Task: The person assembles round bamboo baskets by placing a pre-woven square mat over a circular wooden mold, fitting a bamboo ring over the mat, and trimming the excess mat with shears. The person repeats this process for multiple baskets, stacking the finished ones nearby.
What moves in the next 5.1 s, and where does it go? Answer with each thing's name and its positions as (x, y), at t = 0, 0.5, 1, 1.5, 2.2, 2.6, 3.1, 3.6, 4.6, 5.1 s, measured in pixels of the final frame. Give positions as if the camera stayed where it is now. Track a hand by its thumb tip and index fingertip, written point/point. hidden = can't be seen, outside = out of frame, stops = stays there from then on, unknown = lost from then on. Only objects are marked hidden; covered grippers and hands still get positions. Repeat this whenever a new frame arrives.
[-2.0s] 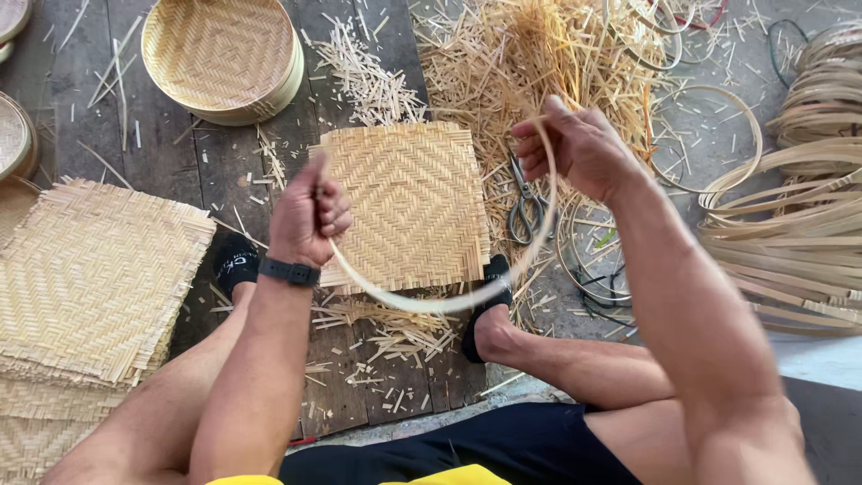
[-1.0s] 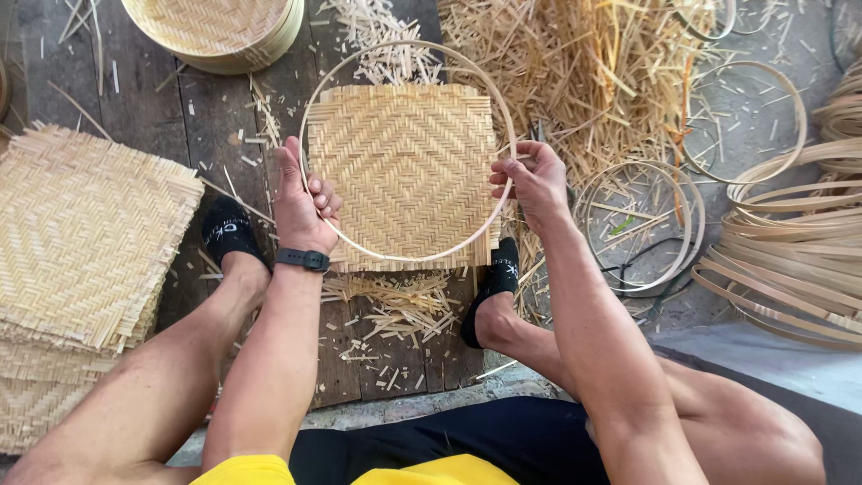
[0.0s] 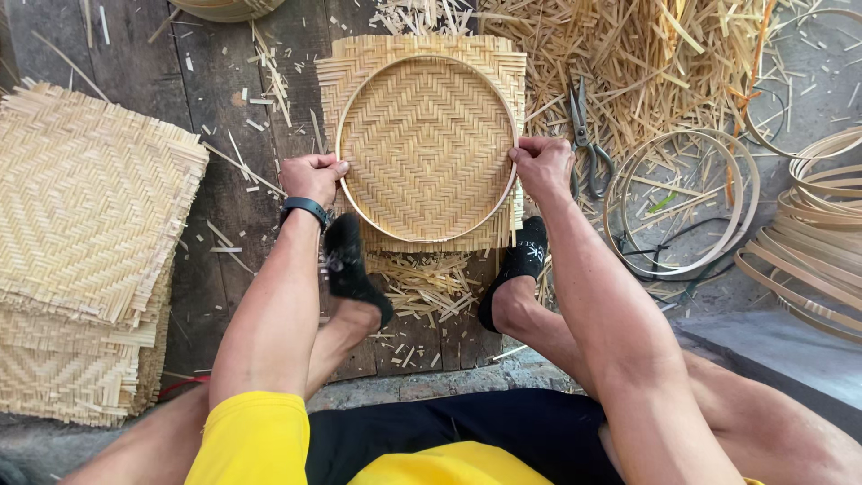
thin bamboo ring: (427, 148) (430, 150) (429, 150) (437, 155) (433, 169) (429, 170) (432, 162) (427, 141) (442, 161) (441, 171)
woven bamboo mat: (424, 144) (424, 144) (426, 143) (434, 146) (433, 164) (430, 165) (431, 158) (425, 137) (442, 160) (442, 170)
left hand: (345, 164)/(336, 158) (346, 164)/(341, 161) (387, 90)/(373, 60) (421, 67)/(427, 52) (420, 71)/(410, 91) (399, 63)/(387, 89) (367, 76)/(366, 84) (333, 135)/(323, 136) (320, 132)/(351, 135) (410, 191)/(389, 133)
right hand: (513, 150)/(523, 140) (514, 153)/(522, 144) (424, 228)/(435, 159) (398, 236)/(396, 187) (489, 76)/(497, 98) (491, 89)/(483, 124) (498, 84)/(499, 106) (607, 107)/(626, 116) (549, 130)/(522, 127) (464, 172)/(495, 114)

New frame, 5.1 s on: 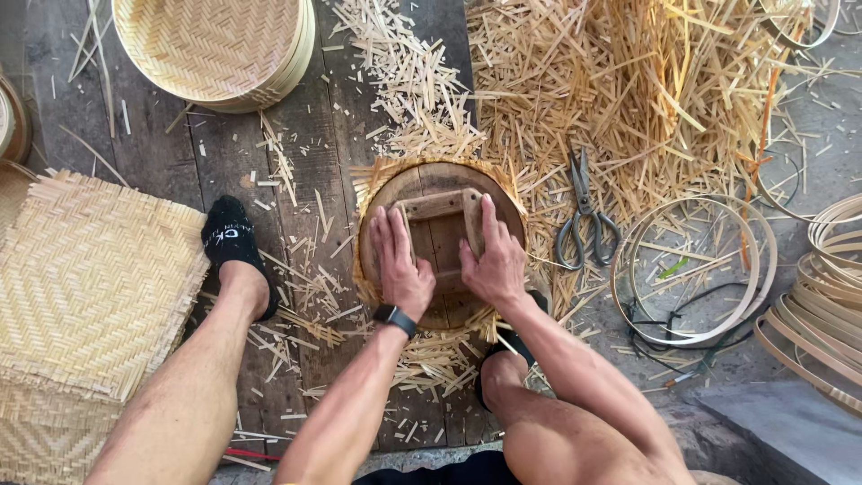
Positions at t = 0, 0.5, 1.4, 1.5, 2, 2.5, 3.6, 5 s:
thin bamboo ring: (442, 244) (441, 247) (430, 248) (434, 253) (433, 253) (427, 256) (426, 267) (418, 270)
woven bamboo mat: (442, 244) (441, 247) (430, 247) (434, 251) (433, 252) (425, 256) (426, 265) (417, 268)
round wooden mold: (442, 244) (441, 248) (430, 247) (434, 253) (433, 253) (427, 256) (426, 267) (417, 270)
metal shears: (585, 212) (583, 204) (557, 245) (534, 242) (526, 226) (543, 228) (515, 222) (491, 215)
left hand: (412, 260)/(389, 210) (467, 247)/(426, 204) (462, 282)/(485, 228) (459, 291)/(489, 243) (442, 297)/(491, 260) (447, 326)/(475, 276) (427, 331)/(452, 284) (440, 319)/(455, 253)
right hand: (465, 244)/(493, 191) (566, 231)/(588, 217) (549, 264)/(575, 253) (536, 261)/(559, 245) (540, 236)/(559, 230) (550, 237)/(567, 239) (524, 239)/(545, 217) (504, 230)/(526, 206)

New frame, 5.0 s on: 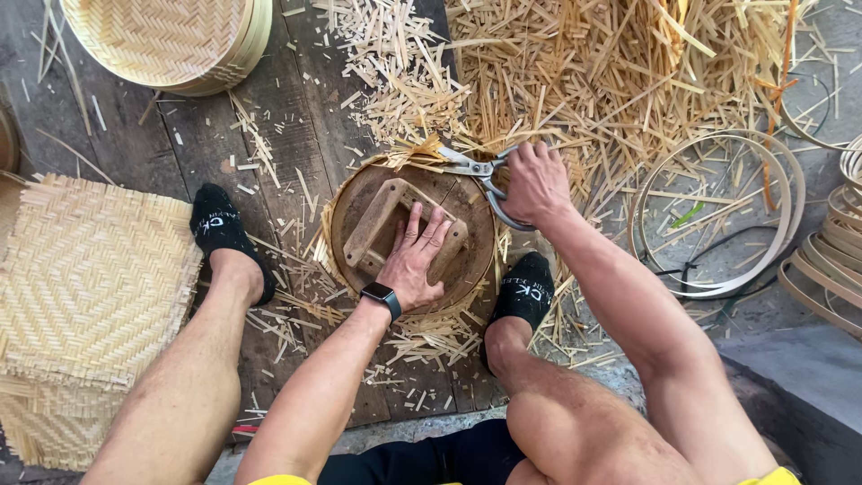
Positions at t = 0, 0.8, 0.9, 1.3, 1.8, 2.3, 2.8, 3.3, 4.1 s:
round wooden mold: (411, 237) (406, 233) (407, 232) (406, 236) (407, 240) (407, 233) (412, 235) (414, 236) (427, 224)
metal shears: (485, 172) (507, 183) (479, 173) (492, 176) (480, 175) (479, 170) (493, 190) (486, 175) (585, 155)
left hand: (440, 286)/(448, 217) (456, 264)/(416, 212) (456, 265)/(421, 212) (437, 284)/(425, 222) (416, 297)/(432, 238) (469, 246)/(416, 192) (455, 274)/(436, 207) (458, 277)/(437, 208) (438, 171)/(426, 167)
right hand: (500, 188)/(522, 158) (518, 195)/(538, 172) (497, 186)/(515, 155) (507, 195)/(529, 165) (495, 189)/(516, 159) (495, 183)/(518, 157) (505, 211)/(531, 183) (501, 187)/(524, 171) (482, 226)/(485, 230)

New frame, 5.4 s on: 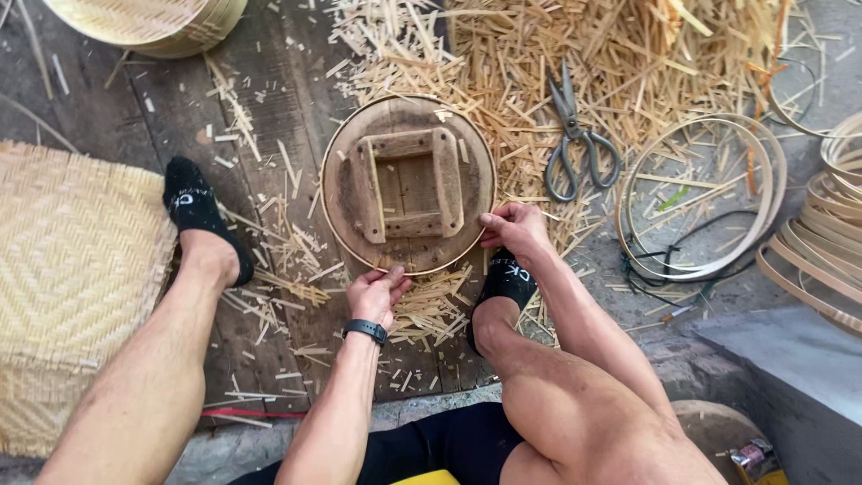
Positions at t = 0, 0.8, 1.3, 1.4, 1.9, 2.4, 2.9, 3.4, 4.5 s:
thin bamboo ring: (408, 185) (440, 166) (283, 123) (306, 141) (402, 172) (405, 107) outside outside hidden
woven bamboo mat: hidden (433, 161) (283, 123) (306, 141) (402, 172) (405, 107) outside outside hidden
round wooden mold: (408, 185) (459, 183) (431, 197) (423, 196) (435, 190) stops
woven bamboo mat: (65, 256) (65, 256) (65, 256) (65, 256) (65, 256) (65, 256) (65, 256) (65, 256) (206, 50)
left hand: (397, 271)/(388, 271) (386, 250)/(368, 207) (124, 147)/(177, 141) (161, 134)/(196, 172) (346, 127)/(316, 115) (382, 215)/(401, 200) (183, 21)/outside (201, 51)/outside (274, 179)/(268, 157)
right hand: (483, 217)/(487, 221) (481, 157)/(463, 152) (501, 197)/(453, 195) (489, 197)/(451, 194) (505, 242)/(505, 242) (510, 236)/(506, 233) (513, 240)/(512, 236) (515, 237)/(514, 232) (542, 186)/(525, 188)

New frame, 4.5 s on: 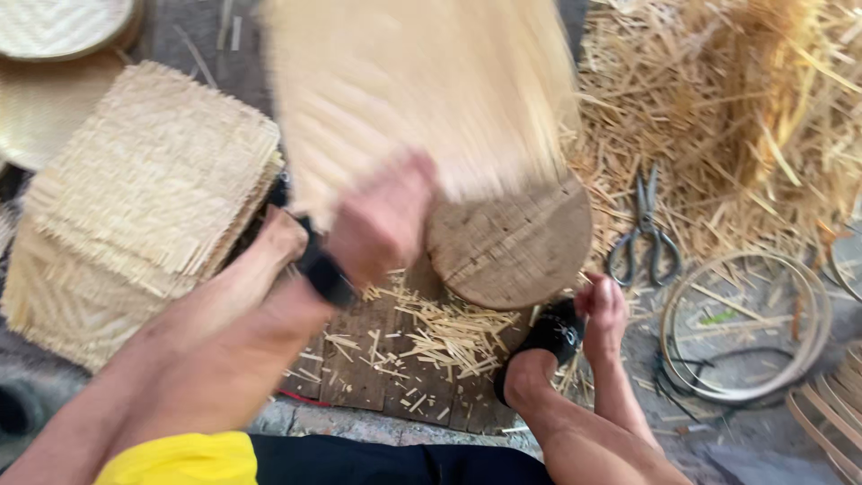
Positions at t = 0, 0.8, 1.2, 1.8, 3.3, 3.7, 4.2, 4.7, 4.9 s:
woven bamboo mat: (420, 88) (484, 216) (494, 208) (487, 216) stops
thin bamboo ring: hidden hidden hidden hidden (547, 186) (512, 196) (488, 215) stops
left hand: (412, 198)/(416, 179) (405, 225)/(398, 222) (413, 225)/(405, 234) (412, 223)/(403, 209) (376, 156)/(410, 152) (387, 161)/(395, 157) (404, 209)/(398, 194) (403, 203)/(394, 195) (408, 205)/(400, 201)
right hand: (605, 276)/(586, 273) (562, 240)/(580, 231) (482, 268)/(491, 225) (484, 277)/(492, 232) (756, 172)/(719, 143) (636, 208)/(640, 190) (576, 233)/(585, 215) (574, 229)/(582, 220) (574, 229)/(583, 222)

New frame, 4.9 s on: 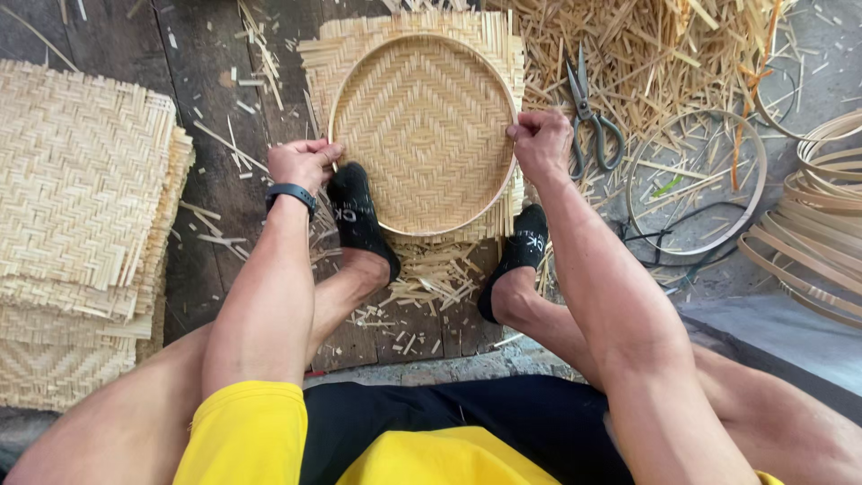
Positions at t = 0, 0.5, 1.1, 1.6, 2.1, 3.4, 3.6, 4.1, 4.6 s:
round wooden mold: hidden hidden hidden hidden hidden hidden hidden (461, 133) (435, 142)
woven bamboo mat: (418, 125) (418, 125) (428, 134) (427, 143) (427, 154) (424, 124) (426, 135) (459, 131) (434, 140)
thin bamboo ring: (423, 135) (424, 135) (432, 144) (427, 149) (427, 157) (425, 128) (427, 139) (460, 136) (435, 142)
left hand: (339, 145)/(330, 144) (339, 146)/(330, 144) (407, 47)/(407, 40) (407, 50)/(404, 56) (403, 48)/(403, 73) (330, 121)/(327, 129) (322, 117)/(335, 134) (308, 100)/(361, 110) (422, 150)/(366, 121)
right hand: (512, 126)/(518, 116) (512, 128)/(519, 117) (392, 247)/(387, 196) (436, 49)/(433, 48) (488, 68)/(483, 101) (558, 130)/(566, 125) (516, 114)/(514, 127) (581, 88)/(542, 109) (464, 139)/(483, 86)

